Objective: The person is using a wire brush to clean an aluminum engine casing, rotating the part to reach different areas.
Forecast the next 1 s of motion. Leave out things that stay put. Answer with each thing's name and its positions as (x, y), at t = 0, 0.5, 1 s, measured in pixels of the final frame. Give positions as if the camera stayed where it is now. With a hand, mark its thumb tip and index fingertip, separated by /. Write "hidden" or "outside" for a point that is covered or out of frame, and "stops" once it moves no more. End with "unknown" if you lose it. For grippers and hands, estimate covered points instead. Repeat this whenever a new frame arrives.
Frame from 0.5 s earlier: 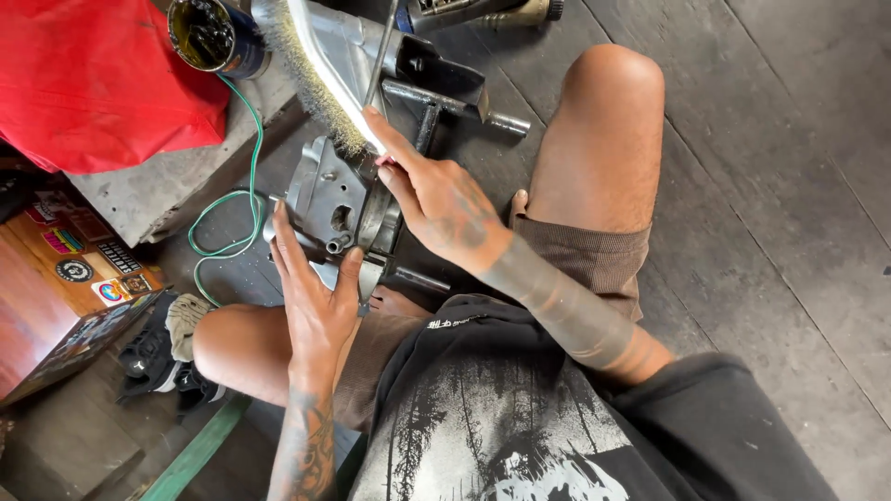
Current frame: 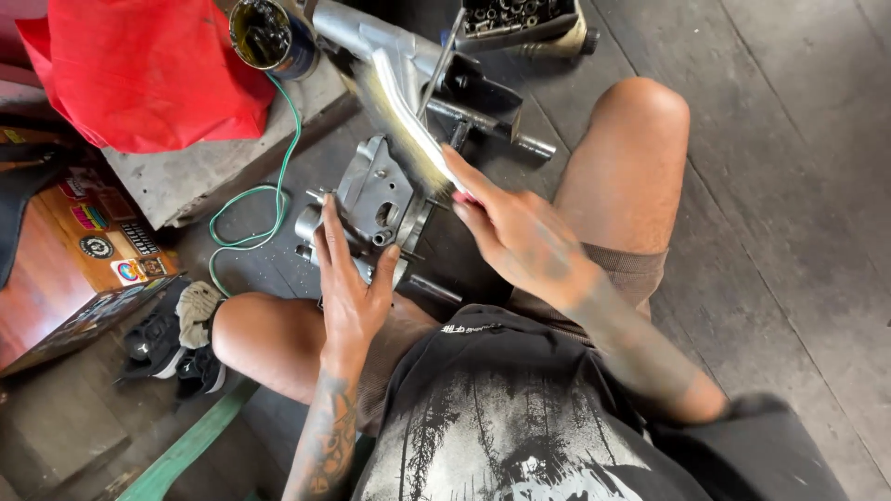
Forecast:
wire brush with red handle: (414, 132) (433, 161) outside
left hand: (394, 244)/(323, 194) (396, 248)/(321, 195) (130, 222)/(98, 167)
right hand: (470, 211)/(450, 148) (485, 237)/(461, 178) (454, 48)/outside

